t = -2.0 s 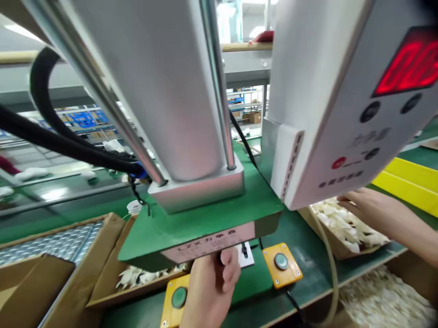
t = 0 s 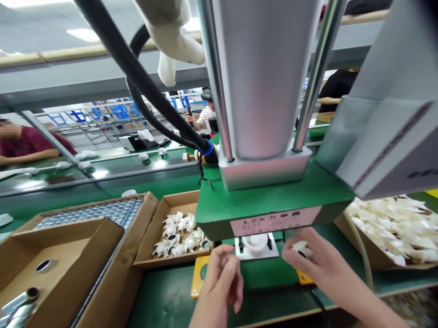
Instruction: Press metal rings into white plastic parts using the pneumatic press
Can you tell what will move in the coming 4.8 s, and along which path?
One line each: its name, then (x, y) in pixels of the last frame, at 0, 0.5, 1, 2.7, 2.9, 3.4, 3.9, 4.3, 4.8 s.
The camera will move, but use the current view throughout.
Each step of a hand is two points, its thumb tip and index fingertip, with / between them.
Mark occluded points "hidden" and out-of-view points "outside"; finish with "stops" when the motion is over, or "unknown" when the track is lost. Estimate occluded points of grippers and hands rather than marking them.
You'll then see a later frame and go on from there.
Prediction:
white plastic finned part: (302, 249) (241, 247) hidden hidden hidden hidden hidden hidden hidden
left hand: (235, 256)/(231, 251) (235, 261)/(240, 270) (242, 273)/(236, 270) (238, 235)/(235, 235) (236, 238)/(237, 241) (233, 245)/(237, 251) (233, 246)/(239, 253) (233, 248)/(239, 255) (205, 280)/(209, 271)
right hand: (283, 247)/(280, 233) (233, 255)/(233, 262) (209, 239)/(206, 237) (362, 201)/(362, 191) (296, 233)/(290, 224) (256, 250)/(259, 253) (259, 239)/(258, 238) (266, 257)/(260, 241) (311, 271)/(307, 262)

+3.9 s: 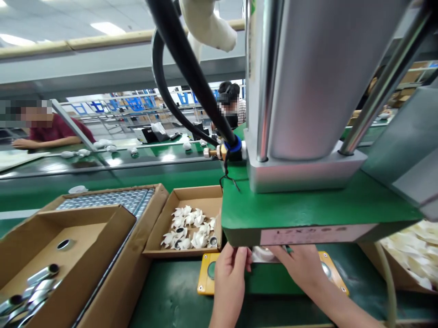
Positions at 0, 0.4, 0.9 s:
left hand: (243, 246)/(249, 254) (243, 249)/(249, 256) (212, 276)/(216, 268)
right hand: (272, 242)/(269, 241) (277, 262)/(272, 245) (325, 283)/(322, 273)

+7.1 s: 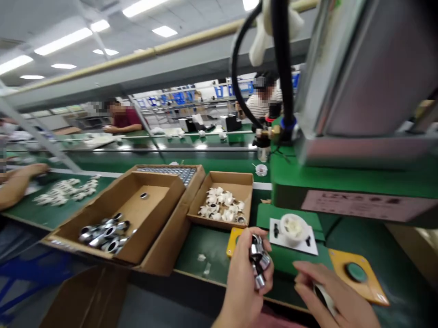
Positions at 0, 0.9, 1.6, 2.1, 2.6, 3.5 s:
bunch of shiny metal rings: (258, 261) (271, 273) (233, 249) (245, 252) (259, 255) (245, 265)
white plastic finned part: hidden (320, 247) (389, 299) (368, 274) (346, 248) hidden
left hand: (248, 231)/(262, 236) (260, 241)/(276, 258) (245, 250)/(241, 239) (249, 255)/(251, 242) (275, 260)/(268, 250) (251, 260)/(255, 257)

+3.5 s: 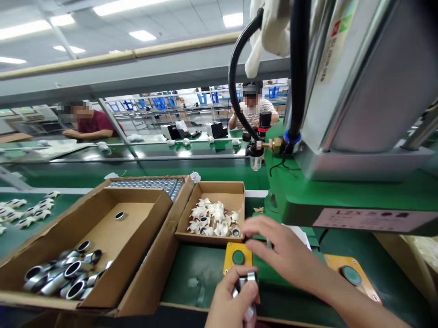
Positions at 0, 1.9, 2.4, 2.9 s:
bunch of shiny metal rings: (245, 288) hidden (263, 276) (266, 267)
right hand: (249, 245)/(238, 236) (432, 212)/(426, 202) (307, 240)/(291, 232) (299, 245)/(289, 237)

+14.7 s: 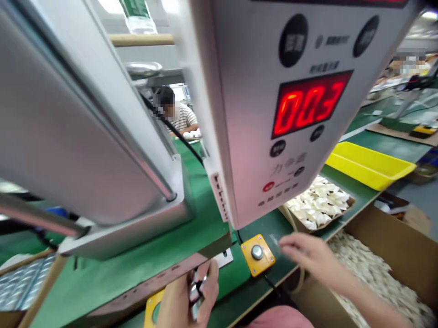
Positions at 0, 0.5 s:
right hand: (286, 247)/(281, 246) (324, 206)/(318, 200)

